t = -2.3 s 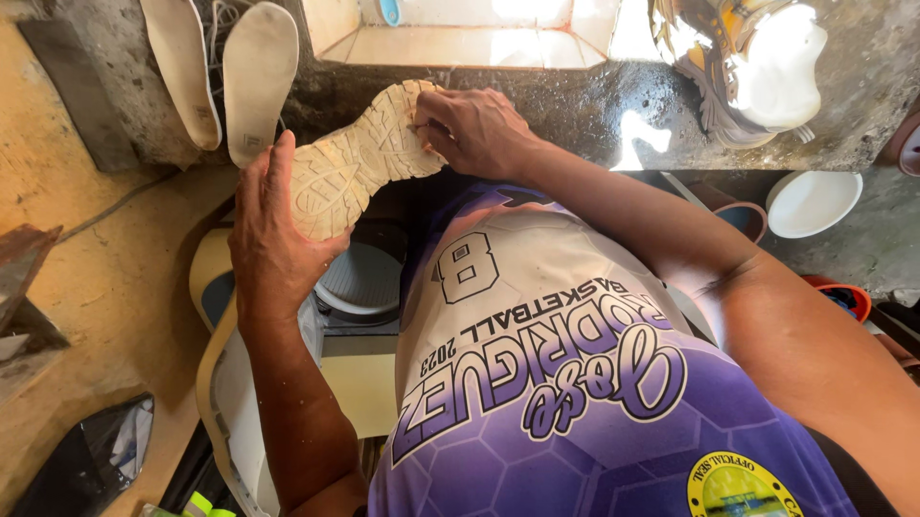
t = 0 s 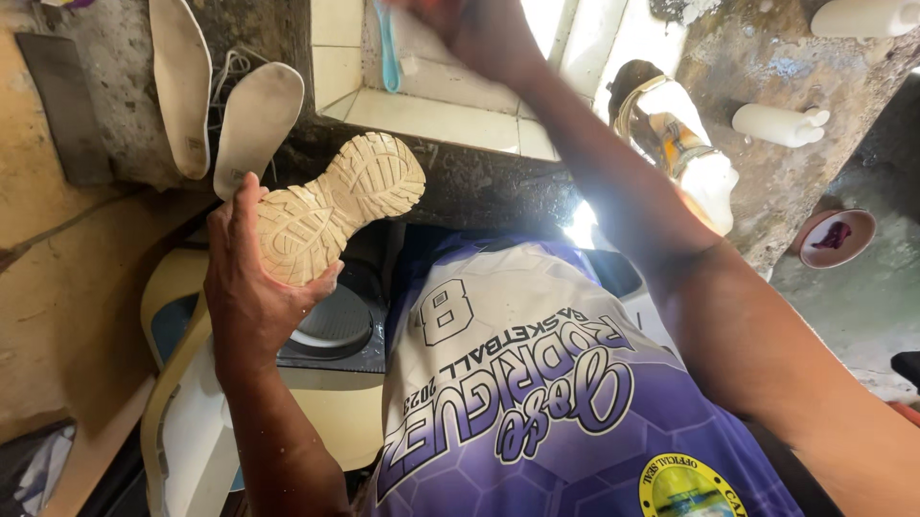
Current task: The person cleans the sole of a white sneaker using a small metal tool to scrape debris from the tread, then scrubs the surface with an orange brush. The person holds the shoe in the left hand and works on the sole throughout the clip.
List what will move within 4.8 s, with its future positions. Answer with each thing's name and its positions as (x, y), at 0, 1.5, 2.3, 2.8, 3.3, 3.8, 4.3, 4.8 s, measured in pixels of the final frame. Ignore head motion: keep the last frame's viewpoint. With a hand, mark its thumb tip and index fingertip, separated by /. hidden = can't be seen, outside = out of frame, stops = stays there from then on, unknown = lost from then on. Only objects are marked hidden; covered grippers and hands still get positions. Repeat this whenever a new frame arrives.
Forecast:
white sneaker with cream tread sole: (336, 205) (317, 223) (318, 225) (308, 221) (313, 209) (303, 224) (330, 218) (323, 215)
orange scrub brush: hidden (388, 220) (398, 163) (356, 126) (270, 50) (303, 205) (389, 179) (474, 126)
yellow-handled metal scissors: hidden (550, 190) (550, 190) (550, 190) (550, 190) (550, 190) (550, 190) (497, 194)
left hand: (335, 271)/(249, 176) (318, 290)/(234, 220) (308, 288)/(236, 233) (288, 287)/(227, 219) (308, 285)/(235, 205) (310, 285)/(237, 211) (320, 292)/(257, 219) (314, 291)/(248, 223)
right hand: (395, 13)/(413, 16) (394, 192)/(399, 175) (407, 137)/(415, 120) unknown

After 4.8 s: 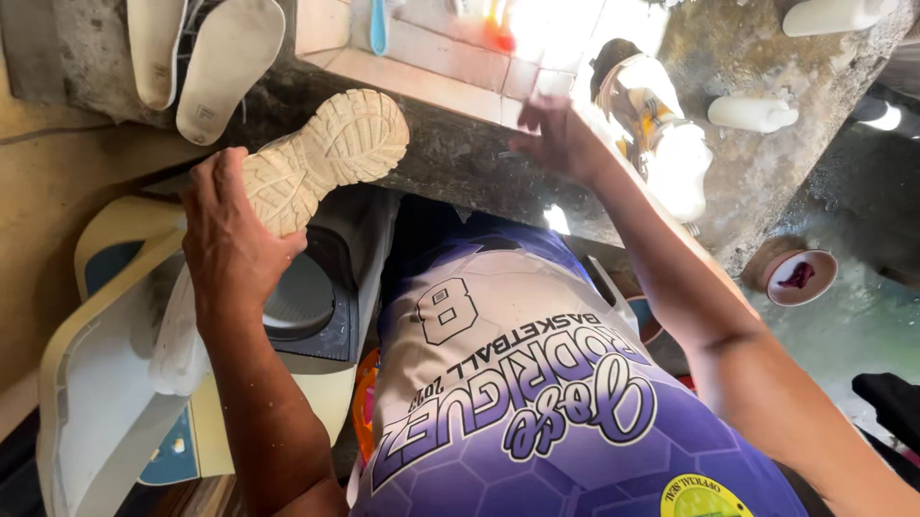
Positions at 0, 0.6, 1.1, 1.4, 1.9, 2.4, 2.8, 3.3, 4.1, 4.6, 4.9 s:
yellow-handled metal scissors: (505, 144) (441, 140) (408, 139) (410, 135) (408, 135) (403, 135) (411, 129) (415, 136) (438, 123) (424, 141) (416, 141)
left hand: (300, 239)/(240, 153) (304, 235)/(244, 140) (304, 232)/(251, 132) (301, 234)/(250, 133) (301, 233)/(251, 130) (307, 234)/(251, 135) stops
right hand: (497, 142)/(507, 111) (429, 143)/(418, 128) (390, 150)/(377, 140) (395, 145)/(388, 138) (393, 149)/(389, 140) (392, 152)/(369, 140) (397, 144)/(381, 138) (405, 149)/(387, 142) (414, 130)/(407, 128) (403, 151)/(398, 145) (407, 150)/(388, 151)

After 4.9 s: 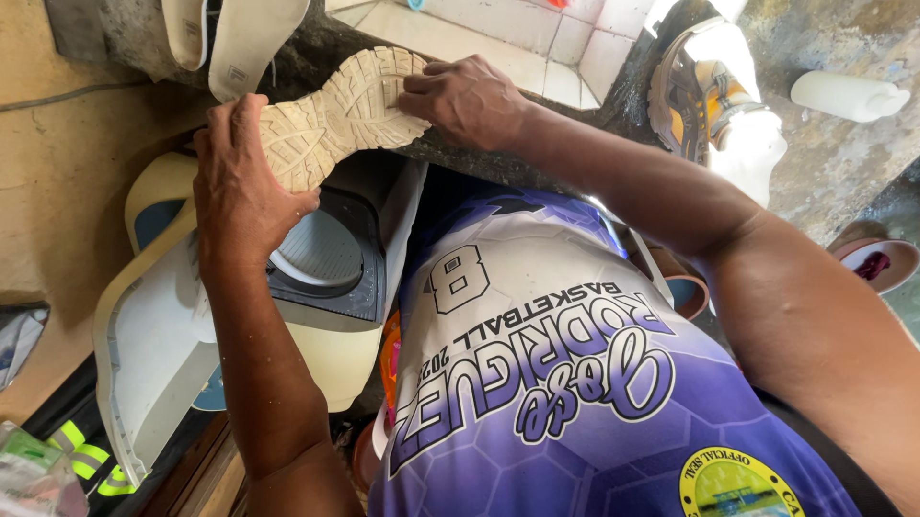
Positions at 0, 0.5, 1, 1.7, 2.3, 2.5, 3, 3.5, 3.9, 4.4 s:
yellow-handled metal scissors: (431, 101) (454, 78) (468, 77) (450, 84) (449, 84) (452, 88) (449, 80) (449, 76) (449, 83) (454, 86)
left hand: (312, 200)/(260, 93) (311, 198)/(262, 93) (305, 198)/(261, 93) (310, 199)/(258, 95) (315, 197)/(268, 102) (321, 200)/(278, 106) (317, 196)/(272, 96) (319, 199)/(274, 99) stops
right hand: (427, 108)/(407, 108) (428, 72)/(427, 72) (447, 73)/(450, 74) (426, 88)/(434, 89) (434, 81)/(435, 82) (429, 74)/(424, 72) (443, 88)/(438, 81) (430, 84)/(431, 75) (436, 88)/(429, 88) (440, 84)/(437, 75)

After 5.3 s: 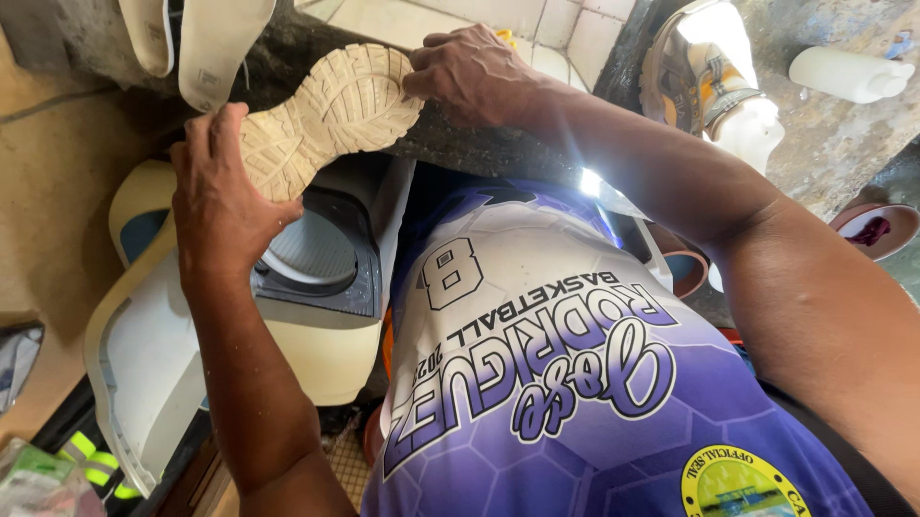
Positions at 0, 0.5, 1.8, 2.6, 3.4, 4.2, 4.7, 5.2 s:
yellow-handled metal scissors: (448, 72) (451, 78) (448, 82) (464, 74) (467, 83) (455, 80) (446, 72) (436, 93)
right hand: (433, 87)/(416, 96) (429, 82)/(432, 88) (434, 102)/(426, 103) (432, 74)/(438, 85) (430, 83)/(432, 85) (422, 86)/(425, 82) (411, 86)/(415, 85) (414, 93)/(419, 89)

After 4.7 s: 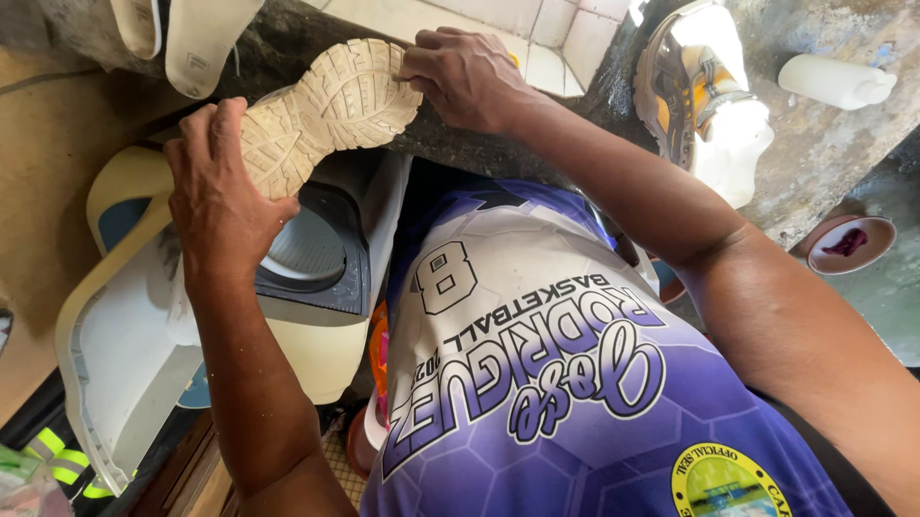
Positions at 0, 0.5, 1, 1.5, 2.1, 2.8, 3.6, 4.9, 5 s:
yellow-handled metal scissors: (448, 72) (438, 92) (429, 93) (425, 89) (434, 98) (394, 61) stops
left hand: (293, 207)/(241, 100) (294, 210)/(242, 103) (297, 216)/(245, 110) (299, 211)/(246, 107) (298, 216)/(248, 115) (307, 205)/(222, 89) (309, 201)/(229, 81) (308, 195)/(254, 69) (307, 199)/(253, 70)
right hand: (413, 85)/(417, 83) (416, 91)/(421, 87) (417, 93)/(408, 89) (423, 92)/(410, 93) (410, 97)/(417, 100) (359, 74)/(368, 63) (369, 79)/(369, 68) stops

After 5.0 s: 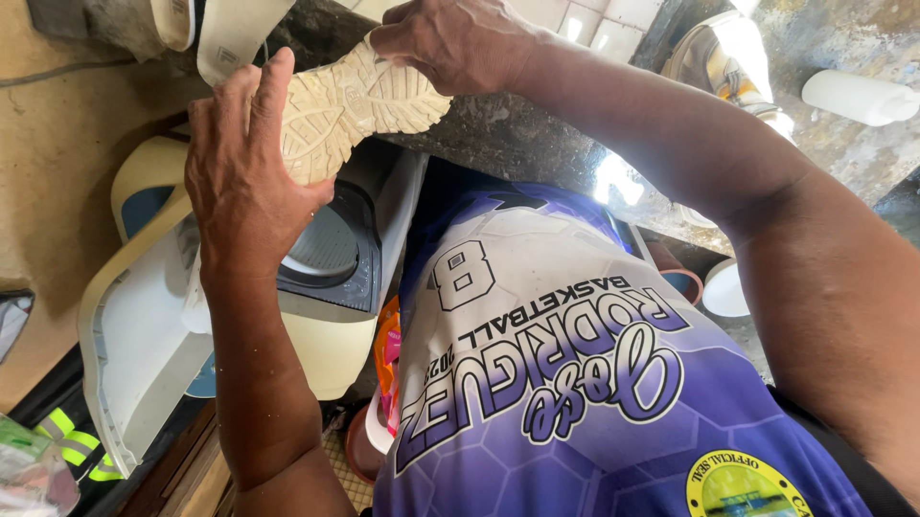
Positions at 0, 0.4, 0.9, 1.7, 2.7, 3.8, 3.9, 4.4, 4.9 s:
yellow-handled metal scissors: (414, 47) (424, 45) (423, 46) (419, 45) (424, 50) (415, 46) (426, 43) (429, 71) (405, 74)
left hand: (326, 184)/(283, 48) (326, 189)/(277, 55) (326, 186)/(278, 48) (327, 181)/(274, 47) (335, 185)/(290, 50) (332, 180)/(292, 27) (333, 180)/(288, 36) (329, 180)/(283, 43) (332, 184)/(278, 37)
right hand: (396, 67)/(398, 54) (404, 56)/(404, 48) (403, 62)/(401, 48) (401, 60)/(399, 51) (408, 61)/(394, 45) (404, 56)/(388, 44) (403, 63)/(405, 54) (405, 86)/(411, 74) (394, 96)/(385, 78)

